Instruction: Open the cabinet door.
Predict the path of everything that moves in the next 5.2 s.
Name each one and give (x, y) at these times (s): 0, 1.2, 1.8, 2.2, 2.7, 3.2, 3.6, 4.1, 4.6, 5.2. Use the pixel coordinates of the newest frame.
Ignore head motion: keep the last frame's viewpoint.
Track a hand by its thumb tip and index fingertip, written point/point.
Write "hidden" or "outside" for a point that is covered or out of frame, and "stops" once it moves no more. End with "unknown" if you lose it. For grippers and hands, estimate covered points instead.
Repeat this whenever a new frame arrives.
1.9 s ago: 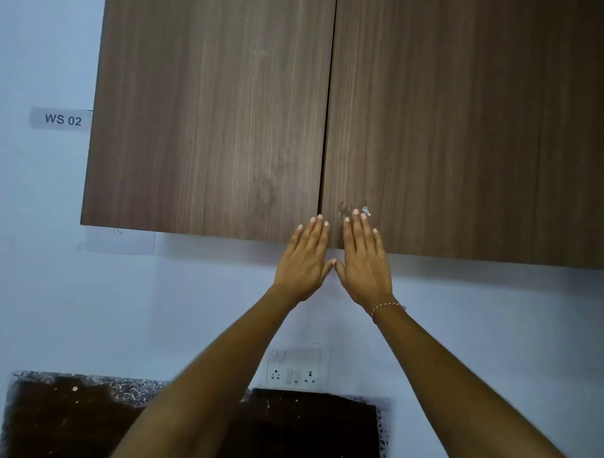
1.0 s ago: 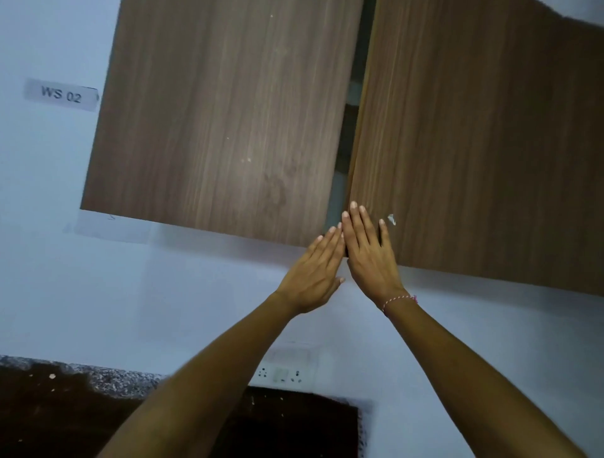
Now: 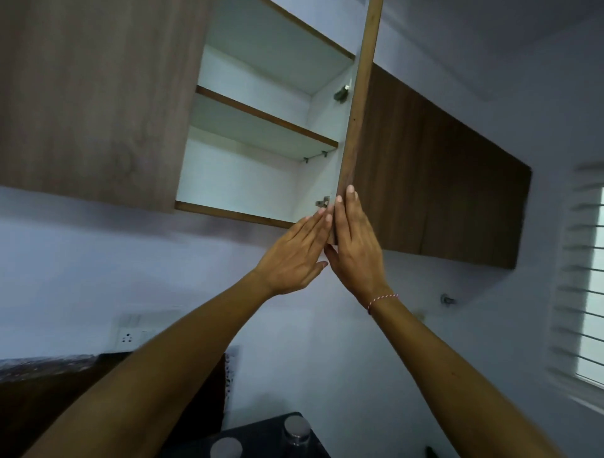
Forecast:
wooden cabinet door, hinged on right: (361, 104) (421, 142) (279, 270) stops
wooden cabinet door, hinged on left: (94, 94) (94, 94) (94, 94) (94, 94) (94, 94) (114, 71) (77, 31) outside outside outside
left hand: (328, 258)/(326, 214) (431, 290)/(448, 244) (227, 253)/(238, 214) (162, 211)/(161, 171) (155, 205)/(155, 171) (156, 175)/(137, 132) (107, 100)/(61, 53) outside unknown
right hand: (320, 236)/(338, 198) (462, 289)/(464, 245) (242, 244)/(255, 211) (172, 208)/(188, 181) (154, 189)/(174, 164) (177, 149)/(164, 162) (123, 111)/(103, 103) outside unknown

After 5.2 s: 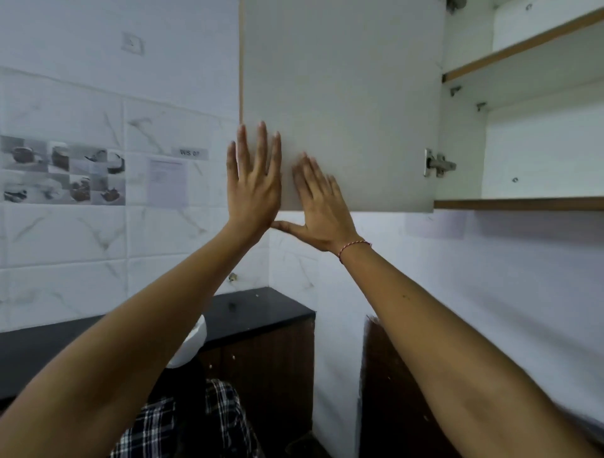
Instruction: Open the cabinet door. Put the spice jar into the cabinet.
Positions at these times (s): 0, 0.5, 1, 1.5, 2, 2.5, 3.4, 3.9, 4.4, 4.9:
wooden cabinet door, hinged on left: (342, 94) (359, 143) stops
left hand: (273, 171)/(272, 134) (468, 317)/(461, 279) outside unknown
right hand: (271, 220)/(297, 162) (458, 353)/(494, 298) outside unknown

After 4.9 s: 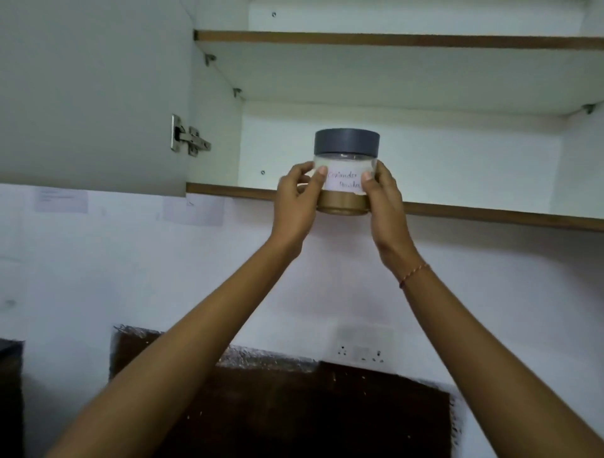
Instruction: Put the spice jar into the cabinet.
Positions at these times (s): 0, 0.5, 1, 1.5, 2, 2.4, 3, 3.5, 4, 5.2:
grey-lidded coriander powder jar: (345, 172) (261, 158) (251, 170) stops
steel-lidded cinnamon jar: outside outside outside outside outside outside outside outside (335, 431) (278, 158)
left hand: (320, 164)/(317, 161) (230, 165)/(240, 158) (219, 167)/(230, 168) (245, 265)/(235, 236) outside outside outside outside (327, 432)/(325, 407) (272, 160)/(267, 159)
right hand: (365, 172)/(363, 156) (266, 166)/(270, 154) (264, 180)/(261, 172) (287, 243)/(300, 219) outside outside outside outside (343, 434)/(351, 410) (285, 165)/(286, 155)

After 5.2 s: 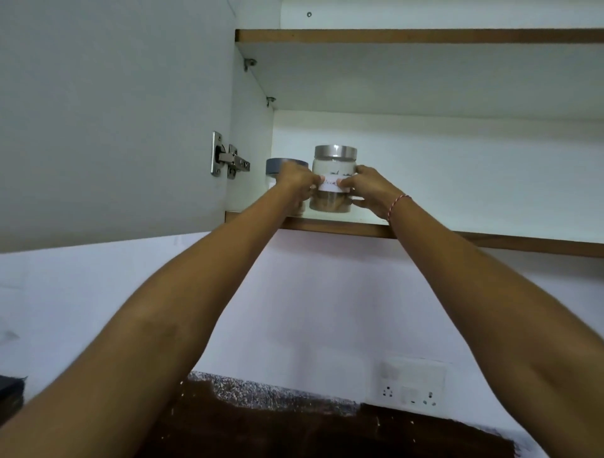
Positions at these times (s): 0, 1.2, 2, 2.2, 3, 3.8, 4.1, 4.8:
steel-lidded green fennel jar: hidden hidden hidden hidden outside outside outside (484, 308)
left hand: (324, 181)/(315, 179) (356, 289)/(343, 246) outside outside outside outside outside (443, 288)/(426, 270)
right hand: (340, 186)/(338, 174) (410, 265)/(433, 233) unknown

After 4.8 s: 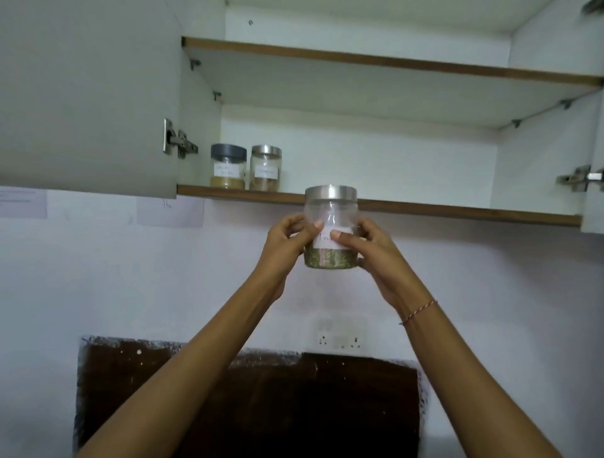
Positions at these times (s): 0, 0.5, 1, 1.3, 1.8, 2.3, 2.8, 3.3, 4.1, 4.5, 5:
steel-lidded green fennel jar: (331, 227) (308, 151) (302, 176) (303, 175) stops
grey-lidded garam masala jar: outside outside outside outside outside outside outside outside outside (376, 453) (370, 318)
left hand: (317, 222)/(314, 216) (292, 152)/(294, 152) (286, 183)/(292, 176) (282, 176)/(289, 179) (313, 272)/(308, 245) outside outside outside outside/(366, 457) (351, 446)/(350, 434) (351, 318)/(341, 299)
right hand: (332, 233)/(337, 217) (307, 152)/(323, 143) (301, 180)/(311, 174) (315, 171)/(319, 171) (344, 250)/(353, 232) outside outside outside outside outside/(396, 438) (387, 325)/(392, 301)

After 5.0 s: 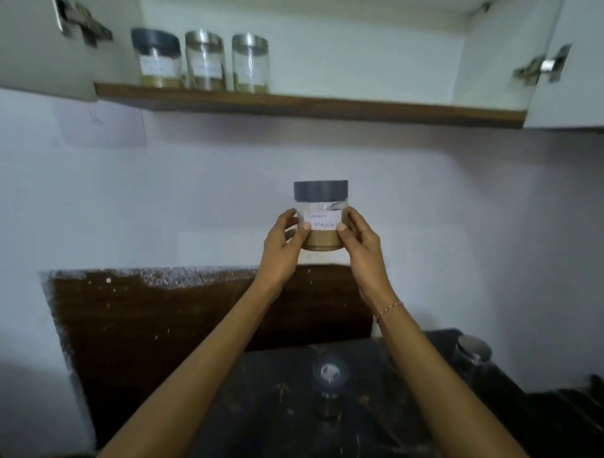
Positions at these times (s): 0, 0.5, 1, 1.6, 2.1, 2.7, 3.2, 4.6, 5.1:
grey-lidded garam masala jar: (321, 215) (315, 33) (291, 72) (296, 81) stops
grey-lidded black pepper jar: (329, 384) (329, 384) (329, 384) (329, 384) (329, 384) (332, 378) (340, 352) (366, 270) (419, 124)
left hand: (305, 219)/(297, 205) (301, 47)/(291, 42) (278, 85)/(281, 82) (275, 74)/(277, 77) (309, 282)/(296, 260) (343, 405)/(316, 371) (333, 344)/(328, 346) (359, 286)/(340, 259) (401, 146)/(379, 115)
right hand: (338, 222)/(344, 202) (335, 41)/(331, 27) (306, 87)/(300, 81) (325, 74)/(326, 59) (330, 261)/(335, 241) (339, 374)/(341, 369) (353, 339)/(343, 341) (374, 277)/(381, 253) (420, 138)/(433, 109)

